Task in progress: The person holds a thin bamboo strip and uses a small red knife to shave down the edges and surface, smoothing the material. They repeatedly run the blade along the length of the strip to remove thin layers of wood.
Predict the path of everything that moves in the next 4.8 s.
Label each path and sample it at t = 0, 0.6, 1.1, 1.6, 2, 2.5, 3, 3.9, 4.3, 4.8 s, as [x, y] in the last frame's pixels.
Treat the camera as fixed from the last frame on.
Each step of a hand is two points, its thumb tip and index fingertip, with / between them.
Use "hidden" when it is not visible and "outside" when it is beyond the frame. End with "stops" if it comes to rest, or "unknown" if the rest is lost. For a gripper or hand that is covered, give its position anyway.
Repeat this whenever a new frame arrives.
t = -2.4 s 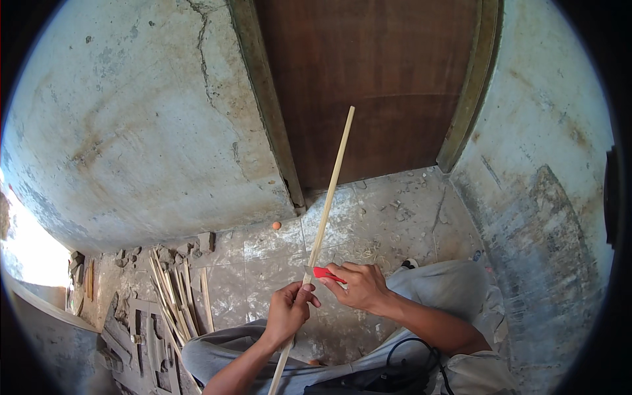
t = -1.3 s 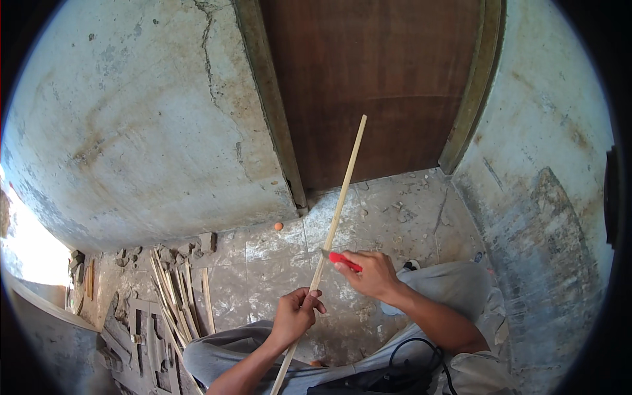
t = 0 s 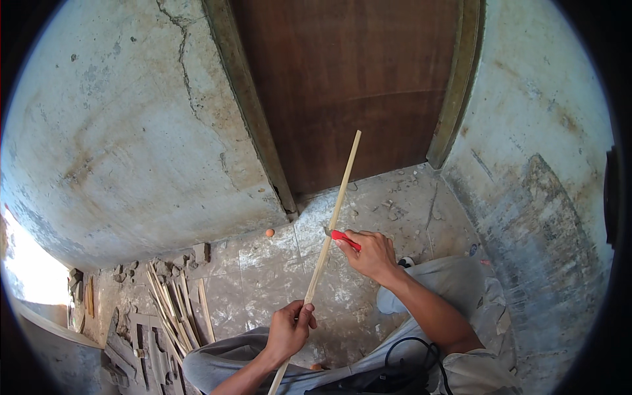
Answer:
long thin bamboo strip: [321, 262] [336, 256] [315, 254] [311, 257] [325, 263] [323, 253] [313, 253] [331, 252] [327, 252] [336, 253]
small red utility knife: [342, 238] [369, 212] [326, 268] [324, 268] [344, 237] [338, 253] [324, 275] [354, 229] [346, 241] [360, 224]
right hand: [341, 242]/[348, 236] [367, 214]/[371, 212] [328, 274]/[331, 263] [325, 275]/[328, 263] [341, 247]/[346, 240] [337, 258]/[341, 248] [325, 283]/[329, 271] [351, 237]/[358, 231] [347, 245]/[352, 236] [359, 230]/[364, 224]

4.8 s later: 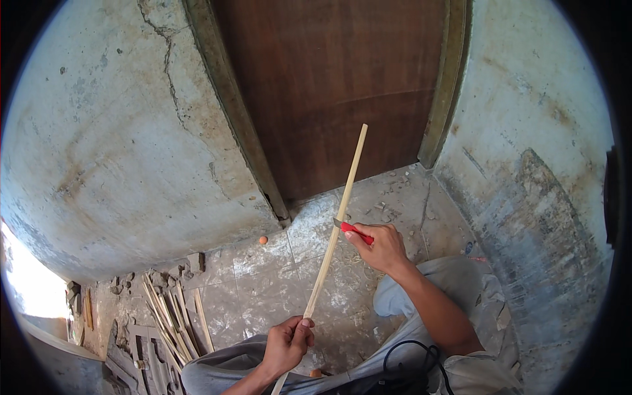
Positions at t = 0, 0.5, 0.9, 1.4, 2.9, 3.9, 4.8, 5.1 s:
long thin bamboo strip: [328, 259] [324, 254] [321, 257] [316, 272] [329, 292] [329, 279] [318, 298] [311, 302]
small red utility knife: [351, 229] [347, 228] [343, 229] [339, 234] [360, 233] [355, 238] [336, 254] [336, 243]
left hand: [306, 322]/[314, 329] [303, 324]/[309, 332] [297, 330]/[308, 341] [293, 353]/[300, 368] [306, 368]/[293, 353] [321, 318]/[324, 311] [314, 301]/[322, 298] [307, 303]/[322, 304]
right hand: [350, 235]/[355, 228] [346, 233]/[351, 226] [342, 235]/[346, 227] [340, 236]/[345, 230] [345, 236]/[340, 241] [337, 241]/[337, 249] [323, 265]/[324, 269] [338, 248]/[341, 235]

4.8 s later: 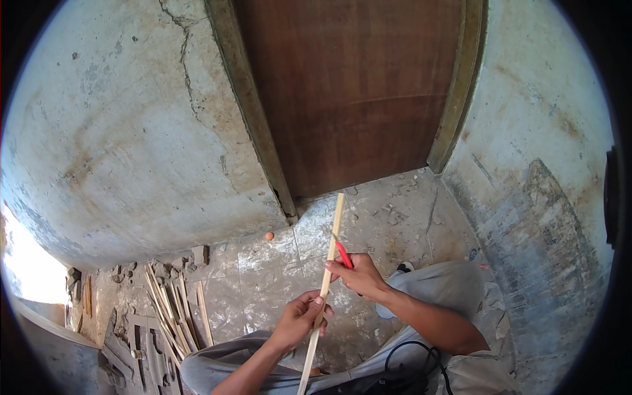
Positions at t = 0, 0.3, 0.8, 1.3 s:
long thin bamboo strip: [323, 296] [316, 300] [313, 302] [311, 301]
left hand: [320, 299]/[327, 297] [312, 301]/[327, 302] [310, 307]/[318, 304] [308, 310]/[318, 303]
right hand: [330, 263]/[330, 268] [346, 247]/[349, 234] [347, 250]/[351, 242] [345, 248]/[350, 239]

